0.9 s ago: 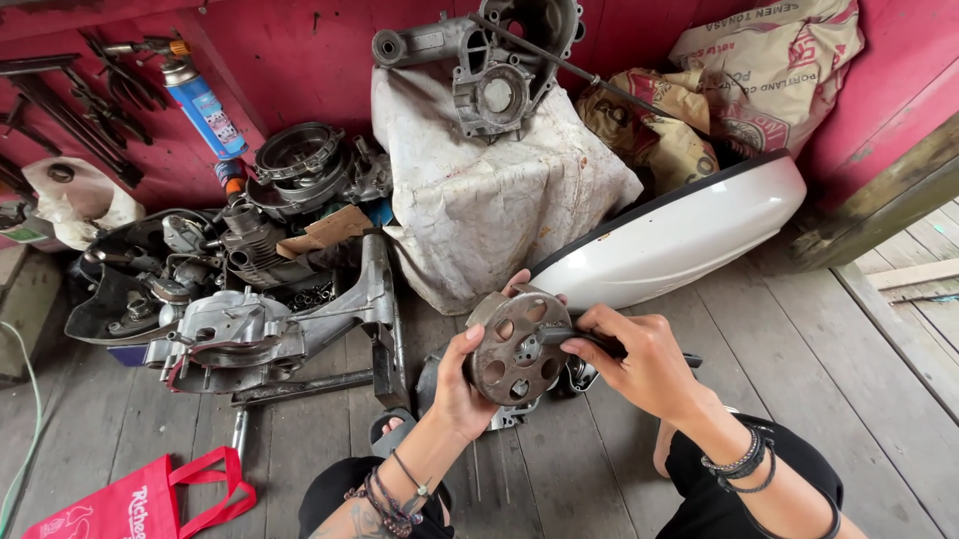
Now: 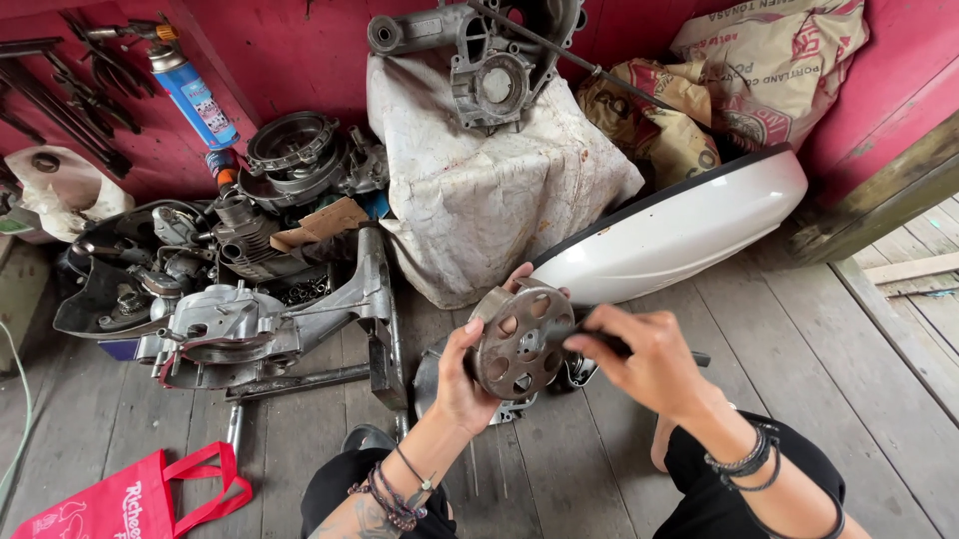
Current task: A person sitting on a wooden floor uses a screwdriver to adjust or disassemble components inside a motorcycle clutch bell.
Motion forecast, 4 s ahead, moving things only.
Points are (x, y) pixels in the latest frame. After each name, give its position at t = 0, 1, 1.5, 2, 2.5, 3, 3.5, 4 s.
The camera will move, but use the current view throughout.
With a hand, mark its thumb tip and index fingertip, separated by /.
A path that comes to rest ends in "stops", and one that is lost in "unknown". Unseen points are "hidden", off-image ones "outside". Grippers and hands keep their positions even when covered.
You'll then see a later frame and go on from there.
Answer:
round metal clutch bell with holes: (521, 341) (531, 338) (530, 339) (537, 338) (553, 343) stops
long dark-handled hand tool: (617, 346) (635, 326) (631, 327) (640, 308) (641, 301) (638, 305) (634, 319) (613, 333)
left hand: (476, 322)/(525, 263) (494, 329)/(536, 262) (499, 332)/(533, 260) (511, 331)/(543, 264) (549, 336)/(569, 280) (549, 332)/(563, 278) stops
right hand: (573, 337)/(588, 337) (587, 319)/(601, 324) (583, 324)/(598, 328) (601, 309)/(600, 302) (587, 334)/(602, 303) (572, 346)/(592, 315) (554, 374)/(579, 344) (543, 392)/(566, 361)

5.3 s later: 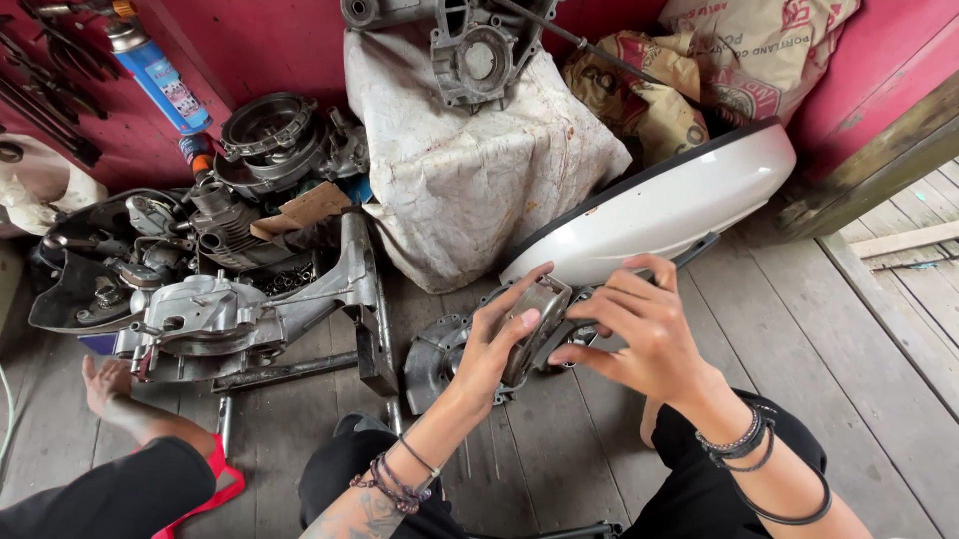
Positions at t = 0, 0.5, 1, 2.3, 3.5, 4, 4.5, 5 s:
round metal clutch bell with holes: (535, 328) (536, 328) (534, 328) (531, 323) (539, 312) (538, 313) (547, 316) (525, 301)
long dark-handled hand tool: (622, 299) (621, 301) (599, 321) (612, 303) (612, 300) (602, 316) (598, 322) (612, 439)
left hand: (536, 310)/(550, 263) (536, 311)/(551, 262) (524, 307)/(545, 258) (521, 306)/(543, 255) (521, 302)/(551, 244) (520, 302)/(548, 245) (529, 305)/(556, 247) (461, 270)/(532, 248)
right hand: (540, 361)/(564, 326) (544, 362)/(566, 327) (527, 386)/(551, 347) (536, 369)/(564, 334) (542, 371)/(566, 336) (530, 384)/(555, 349) (530, 390)/(553, 354) (553, 468)/(540, 442)

